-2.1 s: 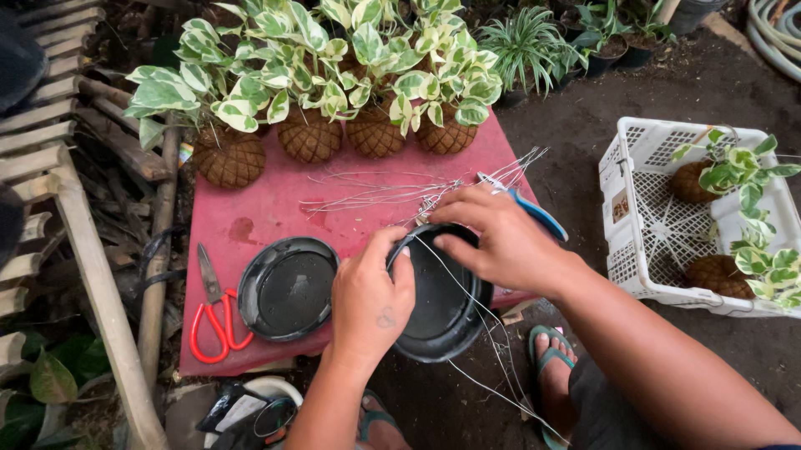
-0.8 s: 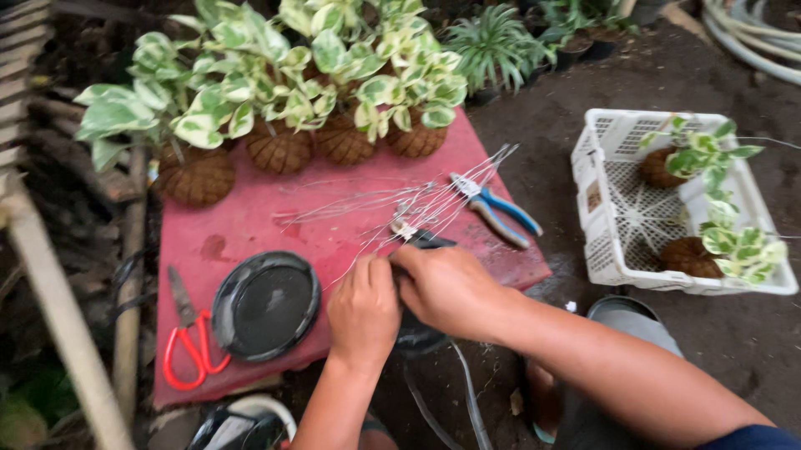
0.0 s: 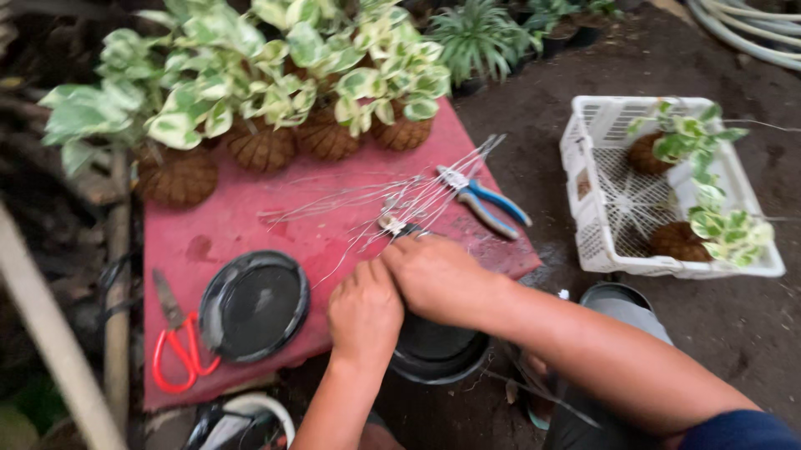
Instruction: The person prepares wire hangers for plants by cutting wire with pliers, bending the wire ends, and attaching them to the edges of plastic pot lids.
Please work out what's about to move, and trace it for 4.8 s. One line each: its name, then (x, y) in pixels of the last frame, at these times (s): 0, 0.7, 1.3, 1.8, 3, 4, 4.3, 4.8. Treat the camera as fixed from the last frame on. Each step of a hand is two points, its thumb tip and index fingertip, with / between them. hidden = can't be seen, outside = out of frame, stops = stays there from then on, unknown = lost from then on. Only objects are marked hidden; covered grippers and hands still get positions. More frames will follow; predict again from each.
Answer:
black plastic pot lid: (438, 323) (419, 346) (412, 353) (403, 344) (392, 311) (386, 267) (374, 239) (374, 185)
thin wire hanger: (501, 378) (454, 349) hidden hidden (451, 313) (435, 326) (396, 333) (401, 303)
left hand: (377, 274)/(376, 277) (372, 259)/(362, 258) (377, 279)/(390, 264) (382, 286)/(383, 274) (363, 250)/(363, 257) (374, 264)/(357, 211) (382, 248)/(372, 207) (351, 205)/(342, 161)
right hand: (398, 275)/(394, 264) (401, 285)/(393, 274) (411, 272)/(408, 260) (412, 279)/(414, 269) (402, 276)/(402, 264) (404, 244)/(384, 247) (412, 239)/(402, 244) (377, 196)/(377, 204)

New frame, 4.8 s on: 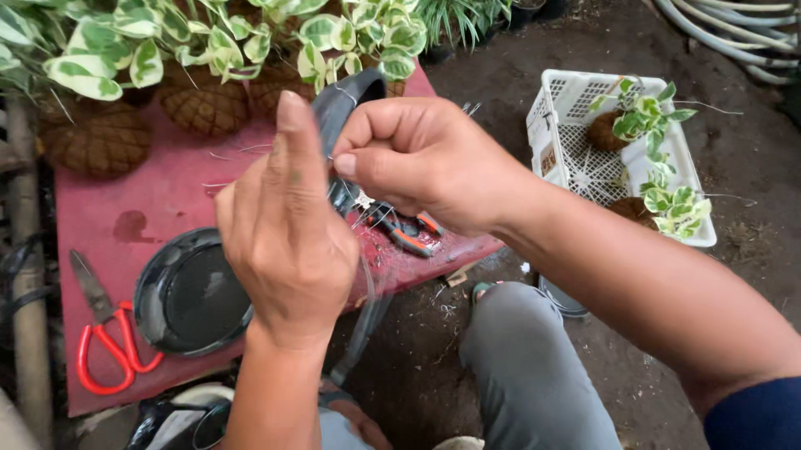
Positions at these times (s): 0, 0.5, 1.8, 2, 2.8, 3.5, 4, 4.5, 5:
black plastic pot lid: (340, 144) (339, 173) (212, 274) (220, 272) (208, 288) stops
thin wire hanger: (370, 294) (325, 325) (379, 337) (390, 318) (347, 192) (388, 233) (421, 195) (491, 193) (488, 191)
left hand: (306, 171)/(294, 110) (322, 190)/(306, 146) (144, 272)/(134, 253) (164, 283)/(148, 269) (305, 247)/(235, 177) (388, 234)/(417, 254) (409, 210)/(422, 236) (458, 251)/(460, 281) (454, 264)/(467, 278)
right hand: (340, 162)/(340, 171) (350, 175)/(365, 184) (451, 149)/(425, 144) (467, 125)/(440, 114) (462, 116)/(440, 99) (395, 216)/(367, 224) (441, 130)/(422, 151) (546, 49)/(534, 66) (543, 54)/(537, 66)

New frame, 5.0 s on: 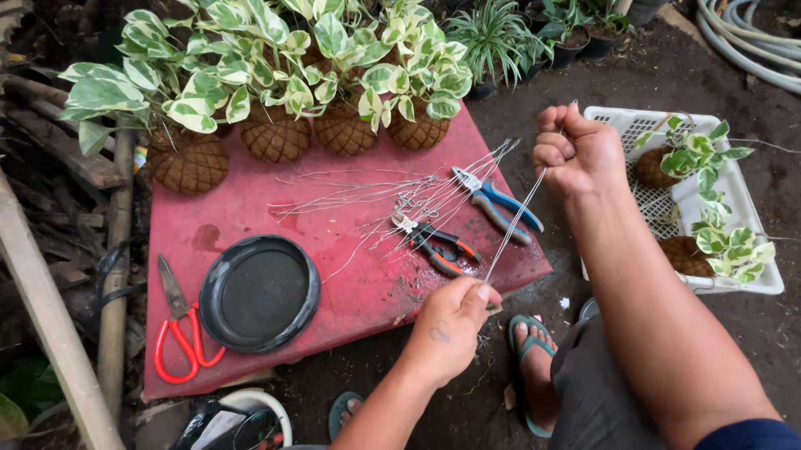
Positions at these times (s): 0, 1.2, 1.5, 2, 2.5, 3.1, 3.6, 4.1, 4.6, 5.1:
thin wire hanger: (516, 222) (490, 203) (481, 198) (481, 198) (481, 198) hidden hidden hidden hidden hidden
black plastic pot lid: (595, 312) (595, 312) (595, 312) (595, 312) (627, 301) (587, 204) (459, 279) (412, 274) (441, 274) (433, 310)
thin wire hanger: hidden hidden hidden hidden (673, 314) (680, 208) (662, 196) (570, 111) (610, 285) (595, 288)
left hand: (484, 288)/(497, 303) (436, 265)/(430, 264) (425, 253)/(426, 249) (418, 259)/(407, 249) (438, 258)/(424, 242) (490, 271)/(477, 252) (412, 252)/(407, 227) (356, 256)/(349, 232) (427, 304)/(394, 273) (422, 281)/(381, 259)
right hand: (573, 102)/(566, 113) (566, 146)/(559, 152) (587, 163)/(581, 169) (618, 397)/(628, 430) (689, 295)/(682, 304) (780, 187)/(734, 195) (735, 137)/(612, 133) (493, 222)/(481, 210) (458, 215)/(467, 221) (452, 250)/(458, 243)

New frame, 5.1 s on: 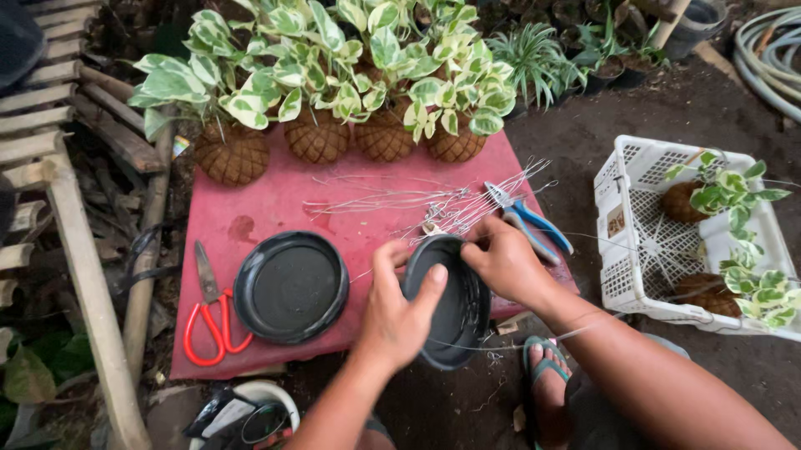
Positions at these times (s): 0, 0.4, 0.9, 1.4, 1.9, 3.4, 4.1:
black plastic pot lid: (447, 301) (438, 307) (436, 307) (441, 334) (421, 365) (449, 345) (460, 344)
thin wire hanger: (607, 294) (580, 259) (586, 256) (579, 279) (515, 328) (483, 273) (476, 290)
left hand: (438, 271)/(399, 249) (396, 275)/(401, 246) (393, 279)/(395, 246) (404, 287)/(399, 276) (420, 307)/(427, 299) (426, 279)/(431, 270) (423, 288)/(436, 285)
right hand: (467, 248)/(473, 242) (447, 268)/(466, 256) (455, 257)/(461, 248) (459, 273)/(458, 269) (447, 307)/(444, 299) (443, 262)/(433, 268) (432, 263)/(439, 268)

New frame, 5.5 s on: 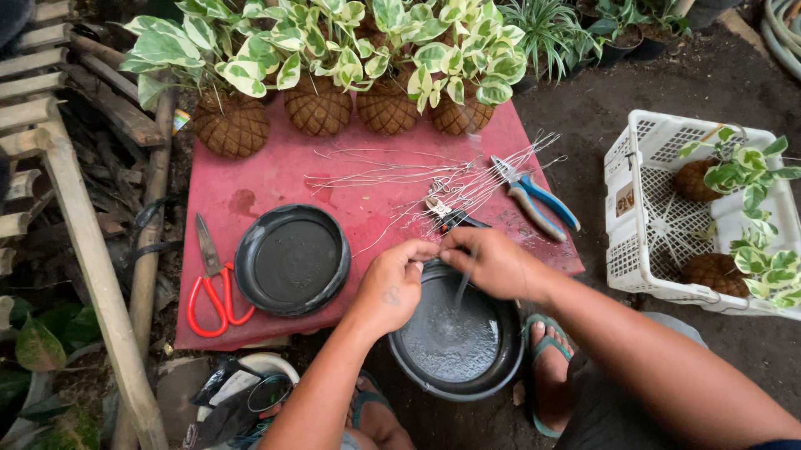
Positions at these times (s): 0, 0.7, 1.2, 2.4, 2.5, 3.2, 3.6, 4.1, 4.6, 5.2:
black plastic pot lid: (456, 331) (454, 308) (451, 302) (460, 279) (461, 283) (441, 256) (432, 230) (415, 213) stops
thin wire hanger: (469, 262) (554, 267) (612, 317) (606, 347) (607, 339) (578, 358) (511, 360) (496, 352) (491, 349) (493, 342)
left hand: (415, 263)/(433, 248) (412, 247)/(424, 230) (428, 233)/(429, 237) (443, 234)/(442, 211) (440, 235)/(446, 209) (415, 234)/(427, 195) (443, 236)/(446, 196) (409, 211)/(415, 173) (422, 219)/(418, 185) (419, 208)/(415, 173)
right hand: (445, 258)/(446, 255) (452, 231)/(441, 229) (463, 221)/(447, 218) (502, 202)/(485, 182) (499, 211)/(485, 187) (509, 223)/(487, 202) (458, 246)/(460, 244) (431, 216)/(424, 221) (442, 222)/(430, 226) (432, 213)/(426, 225)

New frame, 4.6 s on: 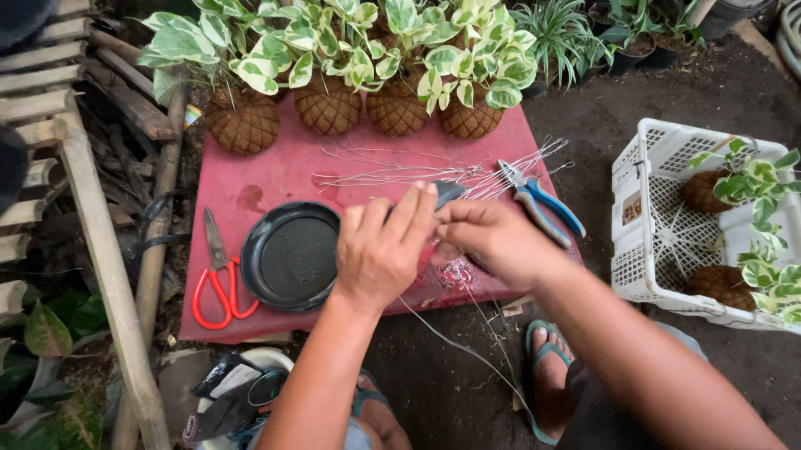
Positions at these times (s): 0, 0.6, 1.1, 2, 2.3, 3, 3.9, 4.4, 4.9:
black plastic pot lid: (423, 215) (426, 211) (390, 205) (405, 214) (415, 170) (406, 209) (422, 224) (408, 224) (407, 229)
thin wire hanger: (494, 350) (496, 343) (527, 335) (551, 280) (557, 260) (574, 203) (585, 212) (558, 163) (543, 150)
left hand: (427, 218)/(425, 184) (425, 207)/(422, 172) (359, 193)/(367, 160) (355, 189)/(348, 165) (375, 203)/(333, 171) (368, 222)/(357, 166) (385, 230)/(371, 178) (368, 225)/(364, 178) (364, 226)/(368, 185)
right hand: (447, 222)/(435, 225) (437, 212)/(431, 225) (496, 197)/(462, 207) (467, 206)/(454, 191) (473, 203)/(465, 197) (441, 255)/(429, 245) (419, 297)/(424, 288) (444, 290)/(431, 282) (440, 281)/(423, 275)

